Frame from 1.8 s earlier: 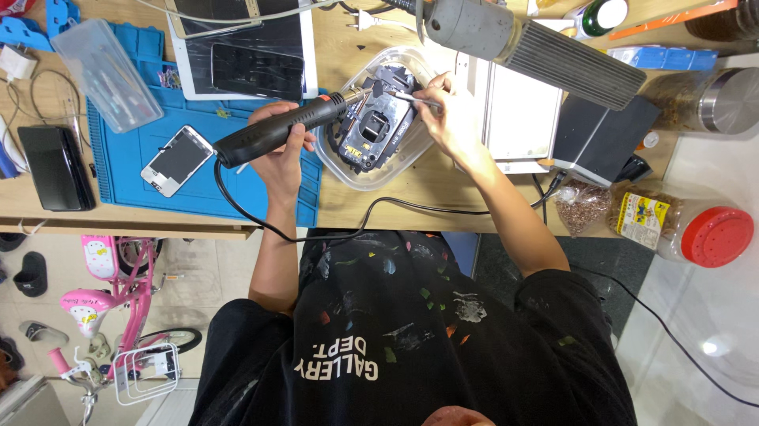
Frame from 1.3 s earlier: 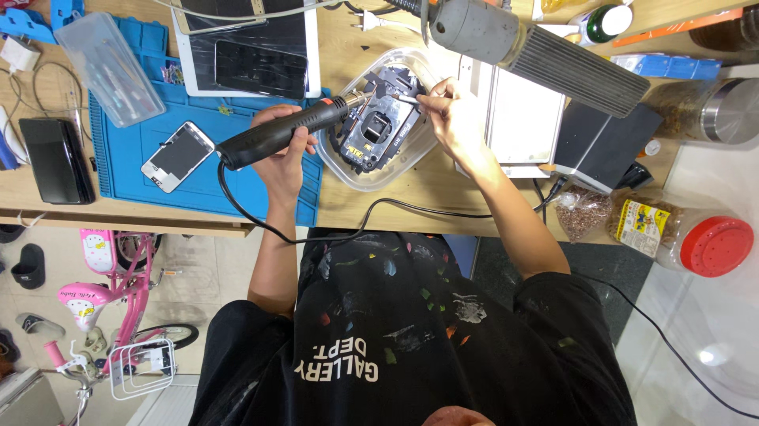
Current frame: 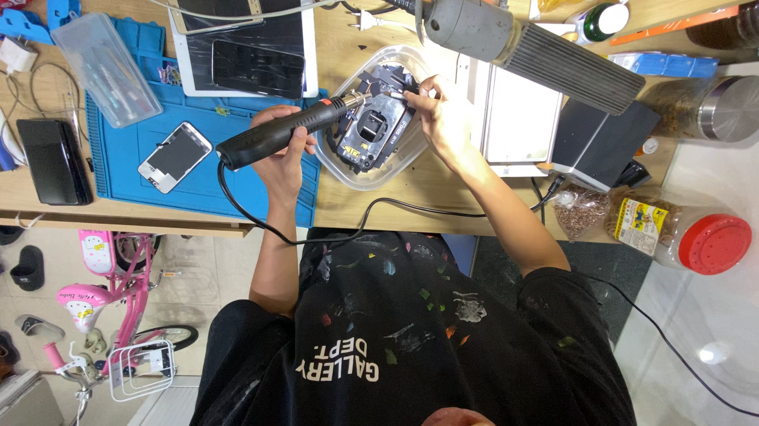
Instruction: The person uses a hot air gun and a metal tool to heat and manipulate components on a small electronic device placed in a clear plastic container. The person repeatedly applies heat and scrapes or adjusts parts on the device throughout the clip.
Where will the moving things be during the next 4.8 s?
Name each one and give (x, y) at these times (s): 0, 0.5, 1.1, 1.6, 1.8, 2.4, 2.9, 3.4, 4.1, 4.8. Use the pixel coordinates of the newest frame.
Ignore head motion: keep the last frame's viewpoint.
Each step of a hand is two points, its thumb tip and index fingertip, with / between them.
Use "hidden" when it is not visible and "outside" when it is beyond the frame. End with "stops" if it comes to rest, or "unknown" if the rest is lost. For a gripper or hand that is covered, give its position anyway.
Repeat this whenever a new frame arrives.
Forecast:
black hot air gun: (285, 131) (282, 129) (281, 131) (287, 132) (285, 134) (277, 200) (278, 221) (282, 228) (289, 200) (287, 196)
thin metal scraping tool: (401, 96) (401, 95) (407, 95) (407, 87) (404, 92) (431, 133) (409, 124) (405, 125) (400, 123) (390, 118)
left hand: (305, 127)/(289, 111) (304, 126)/(287, 111) (302, 127)/(285, 112) (308, 129)/(292, 115) (306, 129)/(289, 114) (303, 200)/(276, 180) (305, 213)/(282, 199) (308, 219)/(285, 206) (317, 193)/(297, 178) (315, 187)/(295, 175)
right hand: (418, 103)/(405, 97) (409, 100)/(406, 92) (419, 102)/(416, 94) (415, 94)/(411, 85) (415, 101)/(411, 91) (443, 139)/(443, 130) (422, 123)/(420, 117) (418, 121)/(412, 114) (411, 114)/(406, 116) (403, 112)/(395, 109)

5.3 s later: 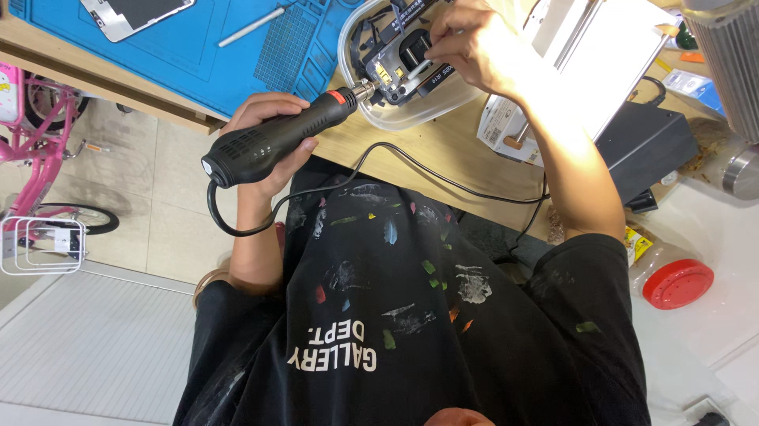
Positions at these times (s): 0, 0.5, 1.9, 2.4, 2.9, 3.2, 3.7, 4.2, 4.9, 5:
black hot air gun: (280, 136) (284, 143) (280, 141) (282, 139) (281, 139) (280, 142) (278, 141) (278, 142) (269, 144) (259, 144)
thin metal scraping tool: (420, 67) (415, 66) (410, 66) (411, 77) (409, 74) (412, 72) (426, 84) (424, 69) (412, 63) (422, 61)
left hand: (319, 138)/(296, 111) (325, 144)/(304, 116) (323, 141)/(300, 115) (324, 142)/(302, 115) (322, 140)/(300, 114) (322, 143)/(299, 116) (319, 140)/(296, 115) (318, 143)/(294, 117) (308, 142)/(283, 117) (299, 140)/(270, 114)
right hand: (440, 63)/(436, 56) (431, 59)/(430, 50) (424, 63)/(417, 51) (430, 73)/(420, 64) (426, 74)/(419, 62) (425, 73)/(419, 60) (442, 88)/(441, 77) (441, 72)/(439, 60) (431, 69)/(428, 56) (436, 67)/(437, 52)

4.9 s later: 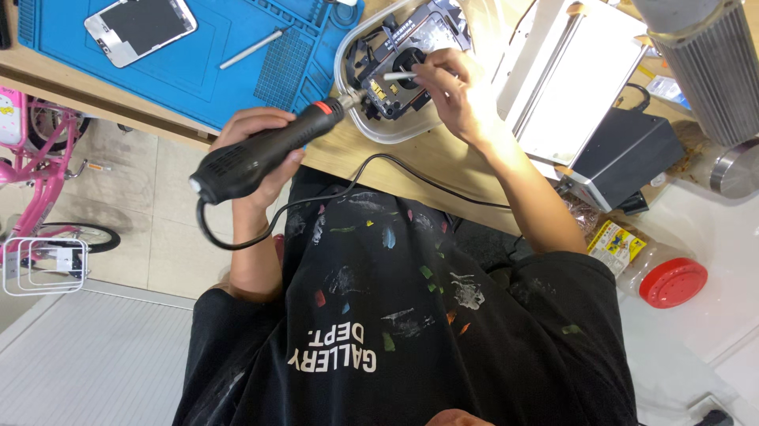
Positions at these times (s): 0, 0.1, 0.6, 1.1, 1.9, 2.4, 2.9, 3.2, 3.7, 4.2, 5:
black hot air gun: (268, 150) (258, 149) (254, 145) (255, 145) (270, 153) (273, 157) (270, 155) (271, 157) (272, 155) (276, 162) (278, 170)
thin metal scraping tool: (402, 76) (412, 74) (409, 80) (425, 63) (427, 103) (421, 100) (423, 95) (423, 97) (419, 98) (418, 106) (414, 112)
phone body in black clamp fixture: (408, 65) (408, 65) (408, 65) (408, 65) (408, 65) (408, 65) (408, 65) (408, 65) (408, 65) (406, 81) (403, 86)
left hand: (305, 148)/(282, 125) (297, 146)/(269, 122) (287, 144)/(258, 117) (287, 144)/(260, 117) (309, 155)/(286, 128) (311, 159)/(290, 133) (308, 157)/(288, 132) (308, 159)/(288, 133) (309, 158)/(289, 133) (314, 164)/(295, 139) (317, 171)/(296, 147)
right hand: (420, 81)/(417, 69) (425, 79)/(425, 66) (424, 87)/(423, 76) (441, 72)/(439, 60) (442, 107)/(440, 101) (439, 98)/(433, 95) (443, 95)/(434, 93) (438, 98)/(432, 90) (442, 97)/(429, 94) (434, 105)/(424, 101) (425, 112)/(424, 105)

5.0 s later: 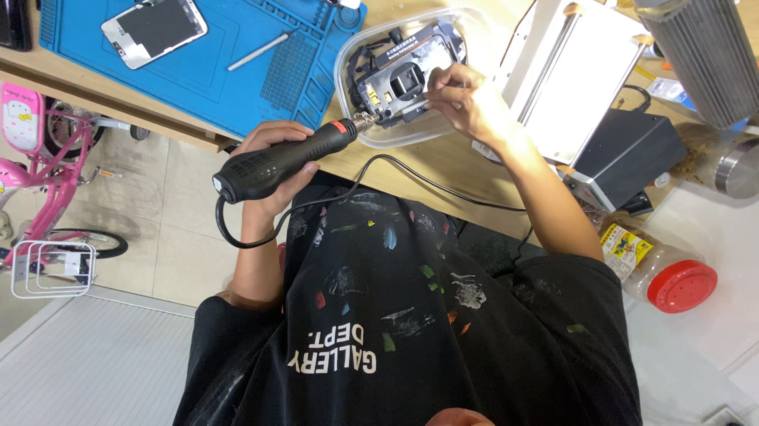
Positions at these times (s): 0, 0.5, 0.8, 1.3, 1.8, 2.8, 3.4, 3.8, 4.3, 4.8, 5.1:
thin metal scraping tool: (417, 106) (414, 111) (412, 108) (411, 106) (411, 108) (408, 119) (405, 123) stops
phone body in black clamp fixture: (406, 80) (404, 81) (404, 81) (401, 78) (404, 83) (406, 93) (404, 94) (407, 99) stops
clear plastic container: (409, 77) (406, 77) (407, 79) (405, 76) (406, 78) (409, 86) (406, 86) (410, 93) stops
right hand: (428, 107)/(426, 99) (422, 114)/(427, 107) (422, 108)/(421, 104) (430, 105)/(422, 98) (425, 111)/(425, 105) (428, 124)/(417, 113) (419, 129)/(421, 123) (422, 132)/(419, 124) stops

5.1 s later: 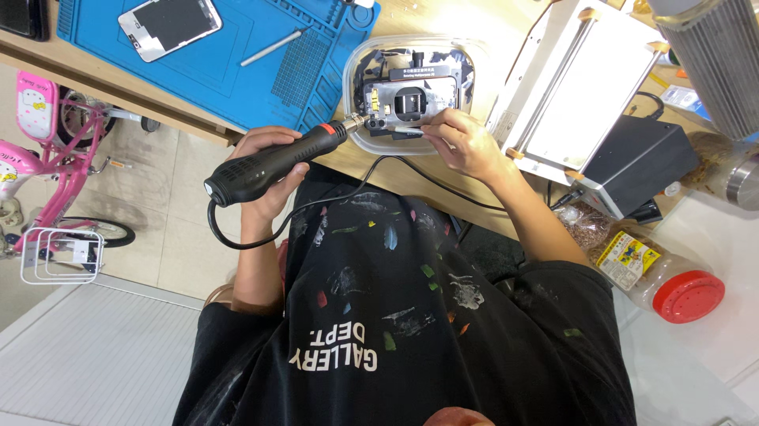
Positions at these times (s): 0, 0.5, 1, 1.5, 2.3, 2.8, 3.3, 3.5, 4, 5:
right hand: (427, 137)/(425, 132) (424, 145)/(422, 136) (421, 145)/(419, 136) (411, 141)/(417, 138) (423, 140)/(428, 138) (417, 143)/(420, 138) (421, 145)/(425, 142) (418, 146)/(422, 142) (418, 142)/(423, 138) (421, 140)/(426, 136)

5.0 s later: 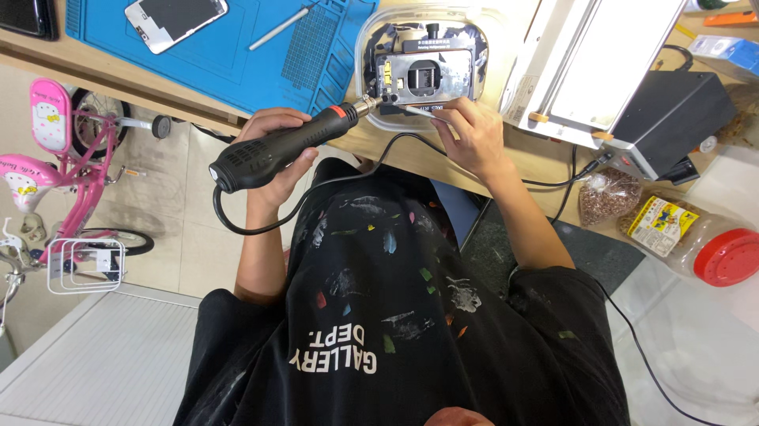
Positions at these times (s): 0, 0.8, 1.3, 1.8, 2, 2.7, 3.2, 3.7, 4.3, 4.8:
right hand: (434, 120)/(439, 115) (432, 119)/(437, 114) (434, 112)/(438, 108) (433, 115)/(438, 110) (427, 121)/(435, 118) (427, 124)/(432, 119) (435, 119)/(441, 115) (435, 111)/(438, 106) (440, 104)/(437, 99) (431, 112)/(433, 108)

